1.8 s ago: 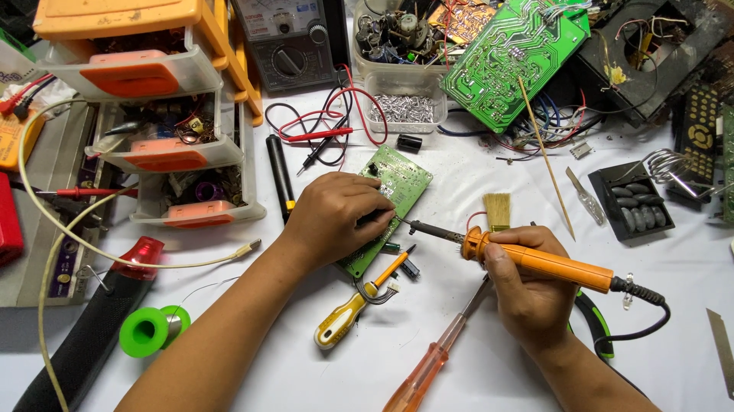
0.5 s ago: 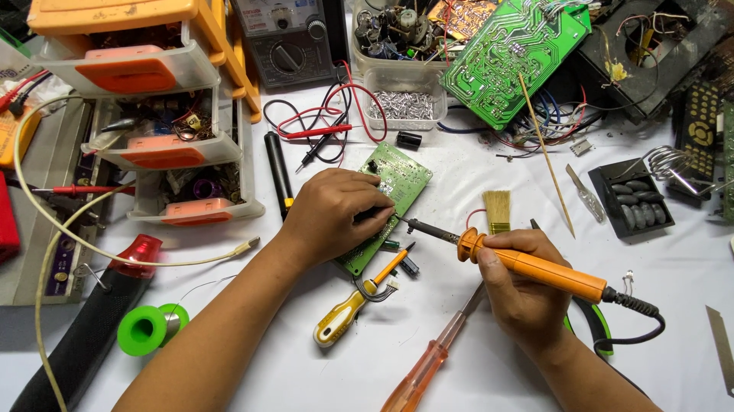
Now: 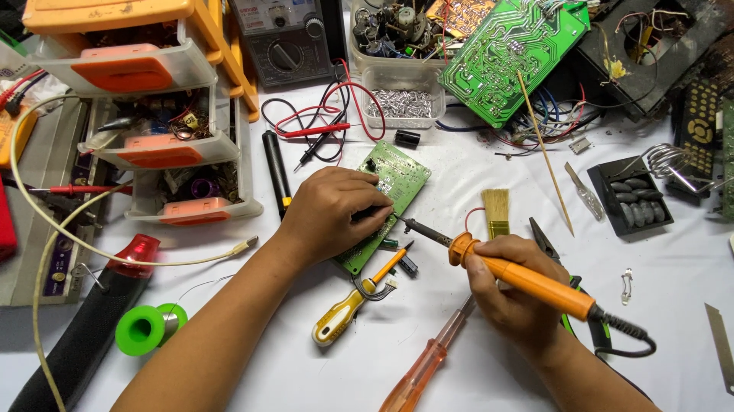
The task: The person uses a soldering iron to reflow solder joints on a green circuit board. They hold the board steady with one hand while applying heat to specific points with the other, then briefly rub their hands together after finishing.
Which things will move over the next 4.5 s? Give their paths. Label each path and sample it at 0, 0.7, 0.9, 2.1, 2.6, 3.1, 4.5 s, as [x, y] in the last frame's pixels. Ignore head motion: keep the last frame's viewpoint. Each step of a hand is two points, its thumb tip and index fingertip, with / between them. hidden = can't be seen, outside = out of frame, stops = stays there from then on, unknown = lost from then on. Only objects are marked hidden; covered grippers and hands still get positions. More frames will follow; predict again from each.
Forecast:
orange soldering iron: [518, 277] [519, 279] [519, 279] [524, 272] [532, 254] [534, 251] [534, 260]
right hand: [475, 258]/[482, 248] [475, 259]/[480, 252] [476, 259]/[480, 252] [479, 256]/[483, 244] [487, 240]/[490, 234] [490, 238]/[494, 232] [491, 241]/[490, 237]

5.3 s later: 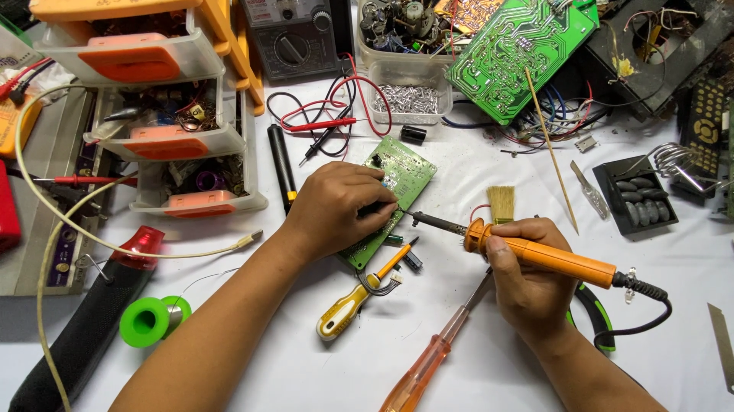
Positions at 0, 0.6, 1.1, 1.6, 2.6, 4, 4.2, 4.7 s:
orange soldering iron: [540, 255] [547, 259] [567, 256] [565, 257] [539, 258] stops
right hand: [499, 236]/[497, 232] [504, 237]/[504, 233] [522, 239]/[524, 230] [519, 237]/[522, 229] [494, 240]/[497, 233] stops

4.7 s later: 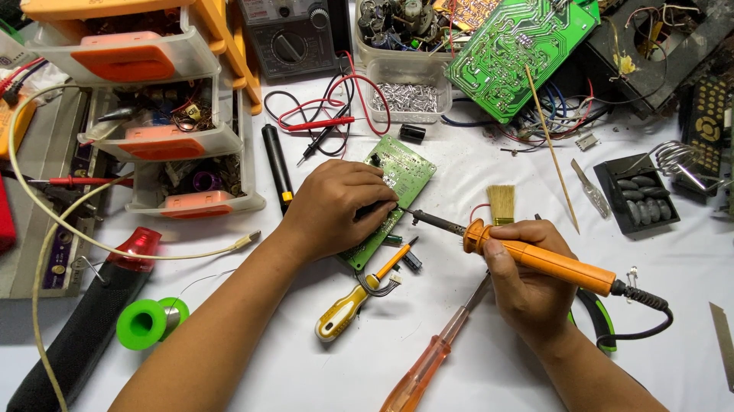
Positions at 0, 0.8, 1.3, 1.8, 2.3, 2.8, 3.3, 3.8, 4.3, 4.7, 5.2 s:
orange soldering iron: [540, 259] [540, 261] [553, 259] [551, 260] [548, 261] [545, 261] [545, 261] [546, 262] [546, 262] [547, 260] [569, 248]
left hand: [392, 204]/[393, 200] [392, 204]/[394, 201] [393, 203]/[393, 201] [392, 204]/[394, 201] [391, 205]/[393, 200] [392, 205]/[392, 201] [391, 205]/[392, 201] [391, 205]/[393, 201] [390, 204]/[393, 200] [391, 201]/[393, 198] [373, 167]/[372, 166]
right hand: [495, 241]/[497, 234] [494, 242]/[498, 235] [509, 238]/[510, 231] [504, 241]/[507, 235] [502, 244]/[503, 235] [501, 245]/[501, 236] [502, 243]/[502, 234] [502, 244]/[503, 235] [501, 244]/[503, 235] [501, 242]/[503, 235] [526, 230]/[526, 226]

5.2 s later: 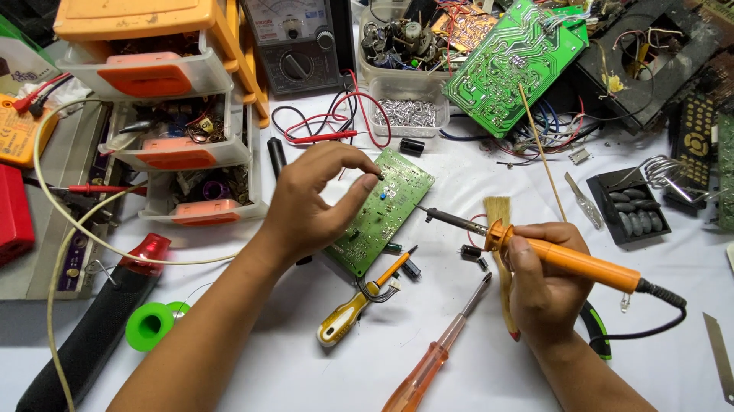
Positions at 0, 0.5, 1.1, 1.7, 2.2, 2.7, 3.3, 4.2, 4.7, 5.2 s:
orange soldering iron: [562, 257] [602, 252] [633, 228] [613, 242] [612, 244] [616, 240] [608, 242] [614, 246] [664, 238] [670, 236]
small pale green circuit board: [380, 213] [380, 213] [380, 213] [380, 213] [380, 213] [380, 213] [377, 213] [381, 221] [378, 226] [368, 239]
yellow-handled screwdriver: [361, 300] [361, 300] [361, 300] [361, 300] [361, 300] [361, 300] [361, 300] [391, 327] [402, 329] [402, 329]
tiny black capacitor: [380, 176] [302, 291] [293, 300] [297, 296] [299, 293] hidden hidden hidden hidden [400, 280]
left hand: [374, 178]/[373, 177] [297, 290]/[302, 286] [237, 280]/[256, 251] [305, 258]/[317, 241] [296, 299]/[300, 289] [309, 241]/[312, 234] [317, 235]/[316, 238] [340, 244]/[346, 242] [405, 167]/[409, 167] [416, 165]/[415, 161]
right hand: [521, 240]/[521, 236] [556, 231]/[563, 229] [591, 205]/[598, 199] [569, 216]/[575, 208] [568, 220]/[576, 213] [571, 215]/[580, 210] [565, 217]/[572, 210] [569, 219]/[578, 213] [625, 207]/[631, 202] [630, 207]/[640, 200]

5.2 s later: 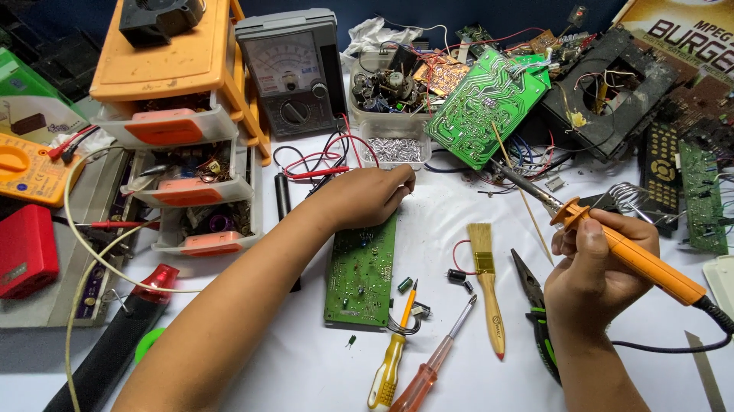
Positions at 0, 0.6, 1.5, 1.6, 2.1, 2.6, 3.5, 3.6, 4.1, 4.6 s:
orange soldering iron: [630, 252] [620, 248] [585, 242] [584, 243] [569, 243] [557, 251] [555, 255] [553, 257] [546, 267] [543, 265]
small pale green circuit board: [362, 263] [365, 231] stops
left hand: [404, 193]/[403, 190] [308, 153]/[311, 157] [307, 211]/[311, 212] [305, 216]/[308, 215] [394, 229]/[408, 220] [403, 233]/[407, 227] [403, 229]/[401, 227] stops
right hand: [592, 226]/[601, 220] [582, 224]/[589, 220] [546, 219]/[544, 213] [546, 218]/[543, 213] [531, 223]/[527, 220] [518, 234]/[519, 230] [511, 243]/[514, 237] [511, 245]/[515, 239] [503, 256]/[505, 250] [501, 256]/[502, 250]

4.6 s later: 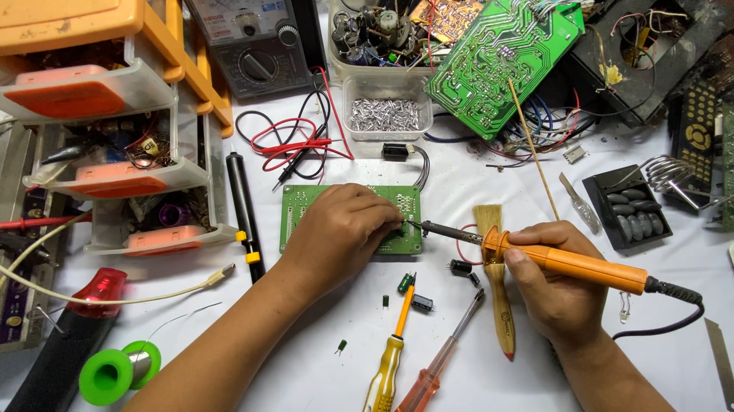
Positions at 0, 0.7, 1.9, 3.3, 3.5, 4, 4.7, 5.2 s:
orange soldering iron: [564, 262] [563, 262] [507, 327] [573, 255] [568, 255] [565, 253] [563, 244] [561, 243]
right hand: [514, 249]/[515, 242] [515, 251]/[515, 243] [482, 294]/[469, 294] [522, 245]/[530, 240] [518, 246]/[526, 241] [516, 246]/[522, 241] [519, 238]/[523, 232] [515, 238]/[521, 233]

